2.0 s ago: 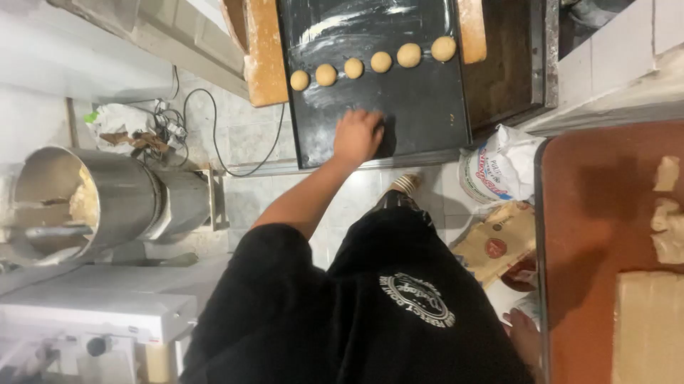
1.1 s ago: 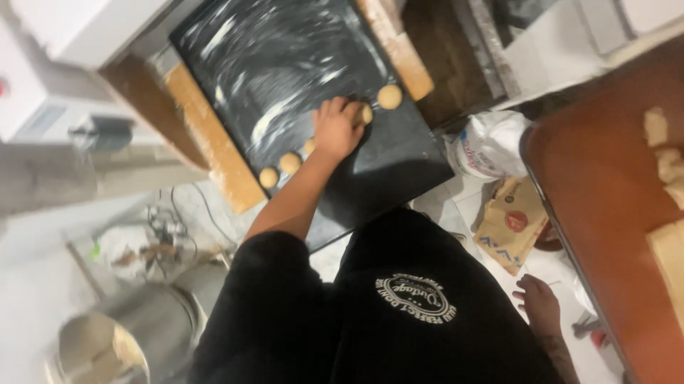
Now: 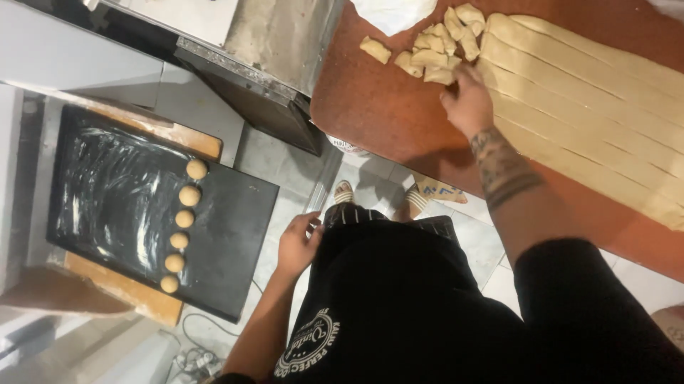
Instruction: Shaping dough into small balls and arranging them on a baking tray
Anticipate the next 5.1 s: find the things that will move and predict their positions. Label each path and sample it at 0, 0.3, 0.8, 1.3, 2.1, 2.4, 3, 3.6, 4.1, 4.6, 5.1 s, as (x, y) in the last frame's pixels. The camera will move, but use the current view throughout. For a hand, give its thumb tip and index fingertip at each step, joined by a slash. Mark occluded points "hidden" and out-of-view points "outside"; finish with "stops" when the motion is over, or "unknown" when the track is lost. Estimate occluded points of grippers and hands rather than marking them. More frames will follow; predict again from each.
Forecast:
small dough piece: hidden hidden (418, 87) (380, 116) (446, 103) hidden hidden hidden hidden hidden hidden
small dough piece: hidden hidden (428, 73) (451, 121) (451, 163) (465, 159) hidden hidden (493, 188) hidden hidden
left hand: (321, 228)/(319, 214) (319, 237)/(317, 226) (400, 107)/(395, 100) (383, 126)/(379, 107) (438, 110)/(452, 99) (364, 127)/(367, 113) (377, 113)/(368, 105) (394, 123)/(387, 127) (443, 143)/(436, 142) (396, 109)/(387, 101) (408, 98)/(396, 95)
right hand: (443, 94)/(455, 72) (431, 79)/(449, 61) (434, 73)/(424, 75) (451, 117)/(453, 128) (450, 162)/(456, 163) (458, 158)/(468, 151) (433, 141)/(447, 141) (483, 151)/(489, 156) (488, 179)/(498, 182) (510, 164)/(523, 173) (516, 157)/(527, 163)

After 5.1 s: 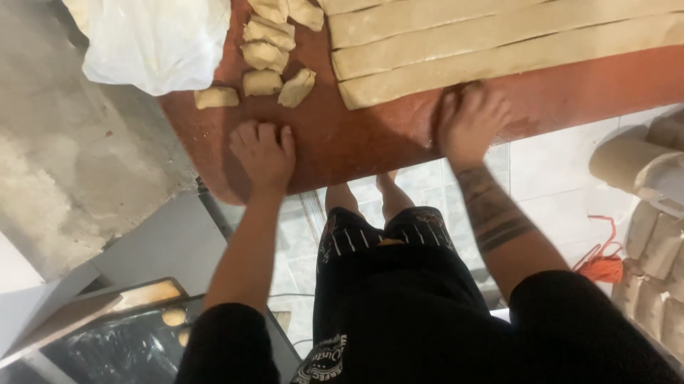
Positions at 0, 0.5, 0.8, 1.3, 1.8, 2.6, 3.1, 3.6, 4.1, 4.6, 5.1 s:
small dough piece: hidden hidden hidden hidden hidden hidden (246, 167) (233, 143) hidden hidden hidden
small dough piece: hidden hidden hidden hidden hidden hidden hidden (596, 105) (440, 135) hidden hidden
left hand: (286, 129)/(272, 134) (286, 146)/(275, 149) (260, 121)/(251, 128) (275, 164)/(267, 163) (243, 144)/(231, 147) (241, 119)/(232, 121) (262, 152)/(253, 155) (249, 120)/(241, 130) (251, 125)/(239, 133) (242, 170)/(229, 165) (234, 168)/(227, 169)
right hand: (448, 92)/(464, 91) (440, 118)/(450, 114) (471, 87)/(495, 83) (517, 119)/(533, 104) (569, 80)/(583, 77) (542, 84)/(549, 90) (536, 96)/(538, 100) (646, 85)/(615, 95) (454, 102)/(436, 118) (273, 174)/(268, 162) (252, 157)/(261, 146)

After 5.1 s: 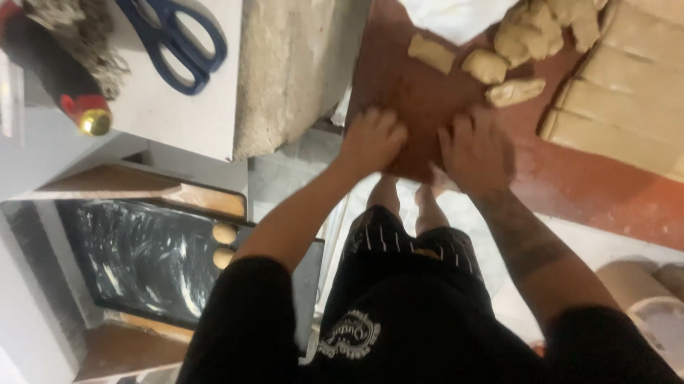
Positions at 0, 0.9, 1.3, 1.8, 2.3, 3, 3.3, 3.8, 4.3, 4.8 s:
left hand: (406, 141)/(399, 139) (416, 144)/(406, 148) (418, 153)/(407, 155) (413, 133)/(401, 132) (424, 151)/(413, 152) (418, 159)/(405, 159) (426, 148)/(416, 156) (418, 133)/(412, 134) (422, 155)/(413, 156) (425, 125)/(414, 123)
right hand: (434, 142)/(450, 137) (429, 158)/(436, 142) (439, 160)/(449, 156) (450, 137)/(468, 132) (439, 162)/(453, 155) (440, 166)/(459, 163) (438, 159)/(452, 147) (450, 139)/(468, 125) (439, 163)/(454, 158) (443, 139)/(461, 122)

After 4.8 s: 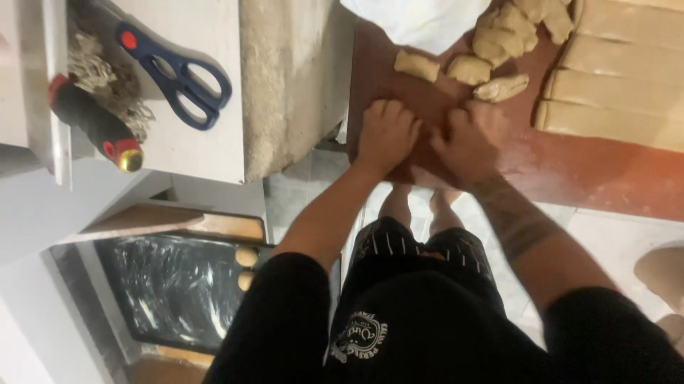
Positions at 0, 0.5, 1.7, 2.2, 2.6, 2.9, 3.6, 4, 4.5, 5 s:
small dough piece: hidden hidden hidden (383, 148) (388, 266) (308, 326) (289, 324) stops
small dough piece: hidden hidden hidden (451, 150) (457, 194) (336, 273) (298, 289) stops
oblong dough piece: (501, 87) (501, 87) (501, 87) (501, 87) (501, 87) (501, 87) (501, 87) (480, 110) (389, 189) (395, 166)
squarish dough piece: (469, 69) (469, 69) (469, 69) (469, 69) (469, 69) (469, 69) (469, 69) (469, 69) (459, 77) (477, 143)
left hand: (415, 128)/(404, 128) (414, 144)/(402, 147) (403, 131)/(388, 133) (395, 160)/(381, 147) (392, 283)/(378, 264) (306, 340)/(298, 333) (306, 326)/(302, 314) (404, 252)/(401, 235) (394, 198)/(397, 196) (399, 179)/(389, 159)
right hand: (436, 140)/(451, 122) (433, 158)/(446, 148) (432, 152)/(448, 142) (454, 177)/(458, 154) (442, 227)/(450, 202) (327, 317)/(313, 303) (442, 179)/(451, 152) (485, 141)/(497, 129) (459, 120)/(457, 93) (474, 157)/(480, 136)

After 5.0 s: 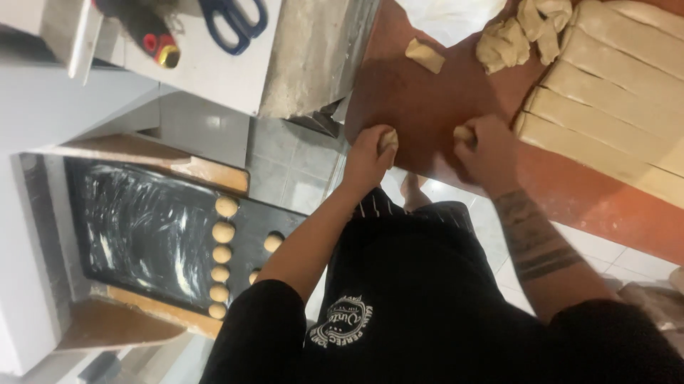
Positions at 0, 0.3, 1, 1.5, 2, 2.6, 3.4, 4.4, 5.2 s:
left hand: (393, 148)/(388, 128) (418, 115)/(411, 105) (420, 140)/(415, 132) (410, 105)/(402, 102) (421, 113)/(412, 111) (403, 112)/(395, 108) (427, 93)/(417, 95) (407, 104)/(395, 99) (426, 107)/(415, 112)
right hand: (461, 143)/(470, 124) (456, 117)/(470, 114) (457, 145)/(467, 140) (454, 116)/(470, 112) (435, 119)/(446, 116) (448, 117)/(467, 110) (440, 105)/(456, 96) (440, 111)/(460, 107) (437, 119)/(445, 118)

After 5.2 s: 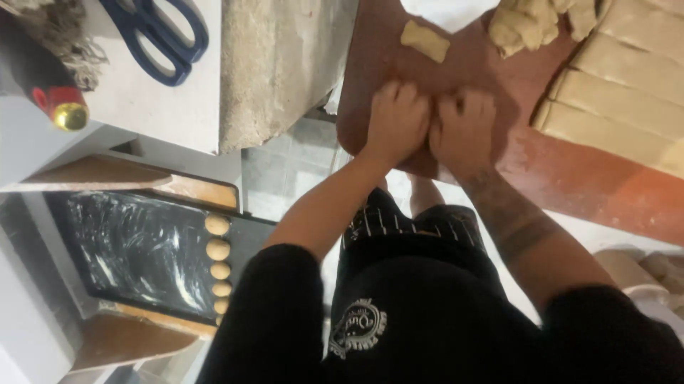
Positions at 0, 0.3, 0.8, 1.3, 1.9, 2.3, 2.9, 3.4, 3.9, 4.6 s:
oblong dough piece: hidden hidden hidden hidden hidden hidden hidden hidden (383, 131) (343, 258)
squarish dough piece: hidden hidden hidden hidden hidden hidden hidden hidden (482, 143) (455, 188)
left hand: (428, 106)/(415, 111) (429, 94)/(416, 94) (411, 129)/(402, 125) (422, 112)/(411, 109) (413, 126)/(400, 126) (411, 119)/(400, 118) (408, 130)/(400, 129) (401, 108)/(387, 105) (395, 144)/(375, 121) (354, 267)/(344, 247)
right hand: (443, 116)/(451, 115) (446, 98)/(468, 92) (450, 135)/(461, 121) (448, 105)/(461, 105) (470, 127)/(480, 127) (458, 122)/(473, 120) (443, 130)/(464, 127) (454, 114)/(478, 107) (481, 151)/(492, 122) (444, 197)/(447, 178)

